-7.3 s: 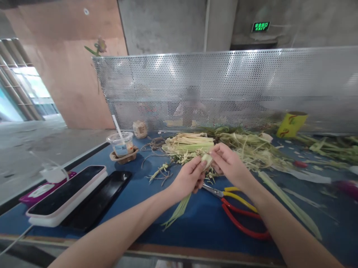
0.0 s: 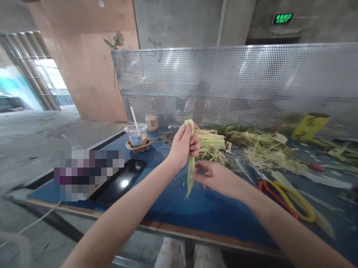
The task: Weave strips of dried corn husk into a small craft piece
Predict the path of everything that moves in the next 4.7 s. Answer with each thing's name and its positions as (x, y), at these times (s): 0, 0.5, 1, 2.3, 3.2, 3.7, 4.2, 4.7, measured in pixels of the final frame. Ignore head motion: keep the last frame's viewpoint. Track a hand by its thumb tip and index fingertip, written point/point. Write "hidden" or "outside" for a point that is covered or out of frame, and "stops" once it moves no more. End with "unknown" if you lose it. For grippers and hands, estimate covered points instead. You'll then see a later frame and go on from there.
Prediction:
pale green corn husk bunch: (191, 156) (183, 146) (178, 159) (160, 152) (183, 155) (171, 155) (196, 172) (222, 174)
short thin piece of twine: hidden (178, 169) (178, 169) (172, 168) (195, 144) (187, 161) (205, 147) (228, 150)
left hand: (192, 124)/(196, 131) (172, 123)/(175, 125) (156, 113)/(178, 115) (170, 132)/(167, 138) (187, 137)/(186, 145) (183, 138)/(179, 145) (201, 149)/(199, 156) (227, 150)/(223, 157)
right hand: (190, 175)/(193, 172) (194, 161)/(190, 165) (203, 155)/(202, 164) (173, 166)/(175, 167) (197, 134)/(198, 136) (191, 145)/(194, 146) (208, 144)/(208, 145) (231, 149)/(228, 148)

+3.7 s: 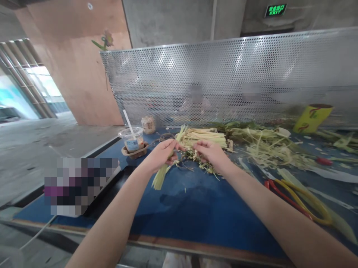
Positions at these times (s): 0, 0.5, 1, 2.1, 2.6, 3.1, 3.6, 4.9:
pale green corn husk bunch: (169, 160) (198, 178) (227, 179) (222, 186) (218, 181) (218, 185) (220, 183) (221, 184)
short thin piece of twine: (187, 165) (206, 149) (232, 151) (224, 153) (219, 151) (224, 151) (228, 150) hidden
left hand: (181, 141)/(177, 149) (202, 152)/(200, 159) (230, 151)/(226, 159) (225, 148)/(225, 150) (219, 147)/(217, 158) (229, 154)/(232, 157) (228, 155)/(227, 141) (228, 153)/(229, 170)
right hand: (191, 147)/(194, 148) (209, 146)/(209, 147) (234, 149)/(231, 149) (226, 152)/(226, 155) (225, 153)/(221, 151) (230, 151)/(226, 149) (234, 151)/(229, 150) (235, 155)/(229, 154)

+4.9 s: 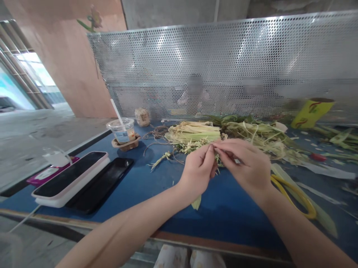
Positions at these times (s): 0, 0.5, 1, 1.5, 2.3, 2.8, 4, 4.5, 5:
pale green corn husk bunch: (205, 179) (210, 177) (213, 163) (212, 166) (213, 168) (208, 174) (218, 156) (219, 152) (222, 157)
left hand: (214, 147)/(215, 164) (216, 147)/(226, 154) (214, 150)/(217, 135) (215, 147)/(224, 148) (217, 148)/(218, 138) (219, 153)/(217, 150) (220, 154)/(219, 148) (221, 153)/(220, 144) (217, 150)/(215, 153)
right hand: (221, 149)/(215, 147) (227, 149)/(219, 147) (221, 148)/(220, 145) (224, 152)/(215, 146) (228, 147)/(222, 146) (224, 149)/(222, 149) (230, 149)/(227, 147) (230, 148)/(228, 145) (228, 151)/(233, 137)

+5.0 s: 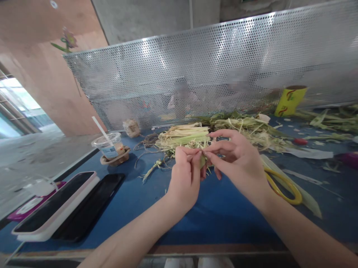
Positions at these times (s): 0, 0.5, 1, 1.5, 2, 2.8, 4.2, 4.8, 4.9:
pale green corn husk bunch: (202, 161) (202, 162) (201, 163) (201, 164) (205, 165) (196, 166) (182, 190) (193, 167) (193, 167)
short thin piece of twine: (202, 152) (203, 154) (203, 154) (204, 153) (204, 153) (204, 155) (210, 160) (206, 156) (207, 156)
left hand: (198, 155)/(197, 158) (196, 156)/(196, 160) (196, 155)/(195, 160) (195, 157)/(195, 162) (202, 156)/(201, 155) (205, 161)/(204, 166) (207, 161)/(204, 168) (205, 162)/(203, 166) (204, 162)/(203, 166)
right hand: (208, 153)/(210, 139) (207, 154)/(209, 149) (204, 160)/(202, 152) (203, 157)/(199, 151) (210, 152)/(209, 154) (209, 155)/(208, 158) (217, 159)/(212, 162) (213, 156)/(210, 160) (213, 155)/(211, 159)

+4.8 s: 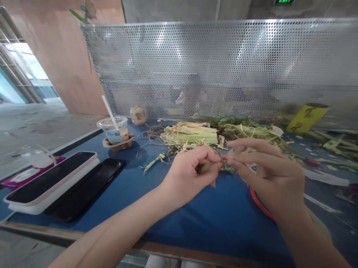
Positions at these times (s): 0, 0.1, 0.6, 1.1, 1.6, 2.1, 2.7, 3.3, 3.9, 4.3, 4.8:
pale green corn husk bunch: (206, 168) (205, 168) (191, 186) (190, 187) (189, 193) (189, 195) (190, 196) (195, 187) (204, 182) (212, 189) (201, 171)
short thin piece of twine: (224, 159) (224, 159) (229, 164) (225, 162) (230, 168) (233, 171) (232, 173) hidden hidden hidden hidden
left hand: (221, 166)/(218, 169) (220, 165)/(218, 169) (227, 165)/(222, 171) (224, 162)/(221, 169) (226, 164)/(223, 174) (227, 169)/(223, 179) (227, 173)/(225, 179) (221, 155)/(215, 162) (220, 150)/(213, 156) (231, 145)/(220, 150) (224, 142)/(222, 146)
right hand: (230, 161)/(228, 165) (230, 160)/(229, 164) (233, 162)/(231, 164) (229, 166)/(233, 170) (236, 173)/(240, 180) (240, 172)/(243, 182) (241, 174)/(241, 181) (229, 162)/(225, 156) (220, 154)/(215, 149) (230, 148)/(225, 151) (215, 139)/(212, 140)

